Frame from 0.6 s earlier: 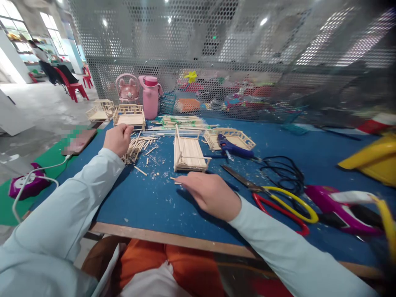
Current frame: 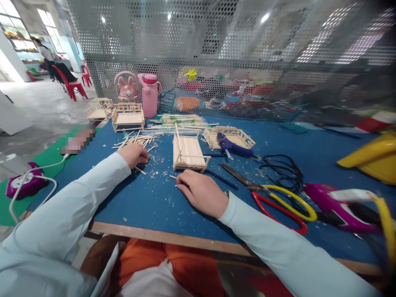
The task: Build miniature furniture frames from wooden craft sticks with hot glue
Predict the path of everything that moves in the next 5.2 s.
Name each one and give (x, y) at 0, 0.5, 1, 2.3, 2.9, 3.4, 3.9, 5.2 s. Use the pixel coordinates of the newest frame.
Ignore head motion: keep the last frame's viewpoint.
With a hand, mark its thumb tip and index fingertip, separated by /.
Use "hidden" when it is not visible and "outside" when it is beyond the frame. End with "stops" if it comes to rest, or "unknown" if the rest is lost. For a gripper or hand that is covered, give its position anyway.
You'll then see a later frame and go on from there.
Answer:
thin wooden stick: (174, 177) (174, 177) (182, 181) (175, 174) (182, 182) (164, 172) (181, 182) (183, 183)
left hand: (145, 161)/(147, 163) (160, 164)/(169, 163) (176, 177)/(167, 187) (165, 169)/(167, 165) (184, 190)/(181, 181) (160, 171)/(156, 174) (180, 187)/(175, 184) (173, 174)/(175, 173)
right hand: (179, 184)/(178, 187) (178, 187)/(177, 190) (203, 190)/(196, 196) (206, 174)/(220, 173) (186, 187)/(183, 183) (183, 184)/(179, 186) (196, 176)/(193, 176) (206, 193)/(196, 189)

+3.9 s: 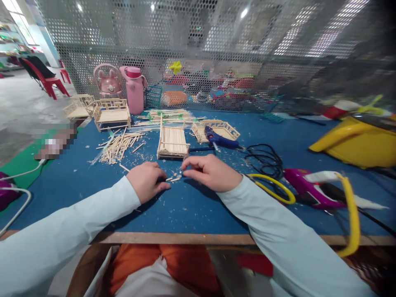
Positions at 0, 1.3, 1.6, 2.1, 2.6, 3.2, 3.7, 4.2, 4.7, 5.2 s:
thin wooden stick: (171, 178) (172, 179) (172, 179) (172, 176) (172, 172) (172, 171) (172, 169) (170, 150) (167, 148) (167, 146)
left hand: (170, 184)/(165, 181) (162, 172)/(164, 170) (151, 144)/(149, 139) (174, 171)/(171, 180) (166, 171)/(166, 175) (167, 177)/(161, 182) (168, 169)/(166, 175) (153, 150)/(153, 129) (158, 151)/(156, 132) (161, 146)/(158, 131)
right hand: (185, 171)/(183, 172) (196, 188)/(185, 184) (180, 182)/(178, 183) (176, 171)/(176, 176) (177, 178)/(171, 173) (214, 174)/(207, 174) (175, 168)/(174, 170) (171, 151)/(169, 154) (168, 148)/(167, 152) (167, 148)/(166, 151)

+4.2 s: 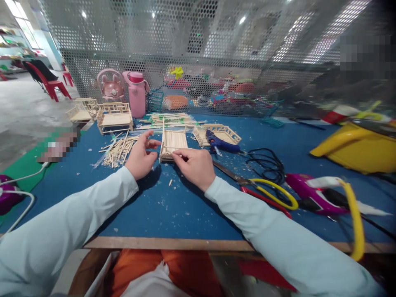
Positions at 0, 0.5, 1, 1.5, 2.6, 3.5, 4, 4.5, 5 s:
unfinished miniature stick bench: (174, 144) (174, 144) (174, 144) (172, 142) (176, 146) (176, 146) (176, 146) (184, 146) (181, 143)
blue-handled cutting pliers: (202, 155) (202, 155) (202, 155) (202, 155) (202, 155) (202, 155) (202, 155) (214, 165) (214, 166)
thin wooden stick: (173, 153) (170, 151) (169, 150) (171, 151) (173, 155) (179, 182) (174, 171) (175, 168) hidden
left hand: (155, 153)/(155, 133) (160, 154)/(159, 135) (163, 150)/(160, 135) (166, 154)/(162, 138) (159, 152)/(154, 142) (177, 182)/(177, 189) (174, 173)/(174, 179) (173, 169)/(173, 174) (165, 159)/(165, 163)
right hand: (173, 154)/(171, 158) (170, 152)/(169, 156) (169, 152)/(168, 154) (175, 152)/(173, 154) (174, 157)/(174, 159) (267, 188)/(260, 181) (215, 174)/(215, 178) (218, 168)/(218, 170) (214, 163)/(217, 167)

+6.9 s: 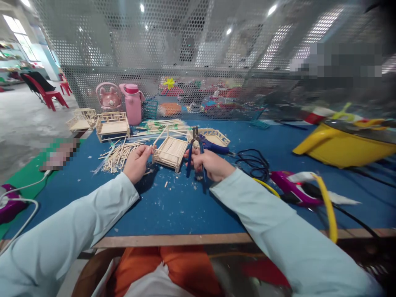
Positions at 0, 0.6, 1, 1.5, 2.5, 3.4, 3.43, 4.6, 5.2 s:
blue-handled cutting pliers: (196, 150) (196, 158) (182, 173) (181, 175) (183, 179) (179, 186) (180, 186) (197, 180) (199, 183)
red and yellow scissors: (265, 186) (265, 186) (265, 186) (265, 186) (265, 186) (265, 186) (265, 186) (265, 186) (249, 192)
thin wooden stick: (152, 148) (163, 162) (168, 168) (169, 172) hidden hidden hidden hidden hidden
left hand: (152, 146)/(152, 154) (163, 161)/(167, 167) (173, 169)/(173, 177) (175, 172)/(175, 180) (172, 176)/(171, 186) (174, 176)/(162, 191) (174, 176)/(162, 192) (172, 171)/(179, 173) (172, 167)/(168, 184)
right hand: (195, 166)/(185, 155) (205, 177)/(191, 156) (194, 188)/(177, 165) (195, 190)/(176, 169) (192, 190)/(179, 178) (191, 193)/(180, 176) (191, 194)/(180, 177) (197, 176)/(201, 165) (255, 195)/(246, 176)

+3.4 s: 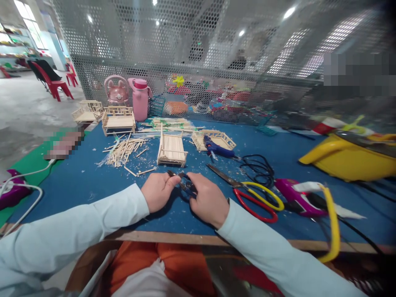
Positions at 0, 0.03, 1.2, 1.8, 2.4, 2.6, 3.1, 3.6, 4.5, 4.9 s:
blue-handled cutting pliers: (185, 185) (185, 185) (203, 180) (216, 175) stops
red and yellow scissors: (246, 191) (246, 191) (246, 191) (254, 197) (230, 173) (187, 163) (195, 157) (182, 168) (183, 175) (200, 163)
thin wooden stick: hidden hidden hidden hidden hidden hidden (178, 169) (170, 153) (170, 156) (179, 169)
left hand: (179, 175)/(165, 189) (179, 175)/(166, 189) (177, 170)/(184, 172) (178, 166)/(172, 183) (187, 182)/(173, 156) (182, 182)/(168, 150) (181, 167)/(177, 179) (169, 152)/(169, 163) (171, 156)/(171, 166) (179, 170)/(185, 169)
right hand: (193, 193)/(183, 176) (194, 194)/(184, 176) (201, 177)/(206, 166) (258, 200)/(251, 181) (207, 177)/(212, 167) (171, 177)/(176, 162) (177, 167)/(186, 156) (174, 182)/(165, 168) (180, 177)/(171, 183) (180, 165)/(186, 158)

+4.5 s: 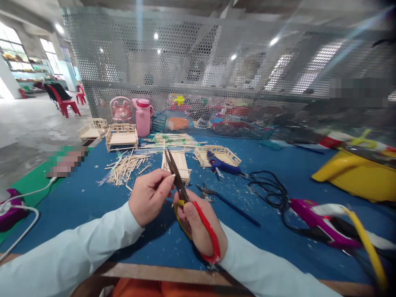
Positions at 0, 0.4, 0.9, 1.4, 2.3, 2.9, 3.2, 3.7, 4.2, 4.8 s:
red and yellow scissors: (187, 205) (205, 189) (208, 187) (274, 224) (261, 211) stops
thin wooden stick: (173, 176) (182, 190) (176, 182) hidden hidden (175, 175) (168, 173) (170, 173) (175, 171) (179, 169)
left hand: (173, 177)/(174, 187) (182, 192)/(188, 190) (180, 182)/(175, 182) (184, 197)/(182, 193) (187, 205)/(176, 201) (160, 169)/(155, 171) (159, 176)/(160, 160) (168, 173)/(163, 161) stops
right hand: (184, 201)/(173, 206) (183, 187)/(189, 178) (190, 184)/(191, 178) (271, 224)/(271, 216) (202, 203)/(205, 205) (174, 175)/(174, 177) (169, 175)/(171, 178) (171, 173)/(172, 178) (184, 182)/(178, 167) (187, 170)/(183, 172)

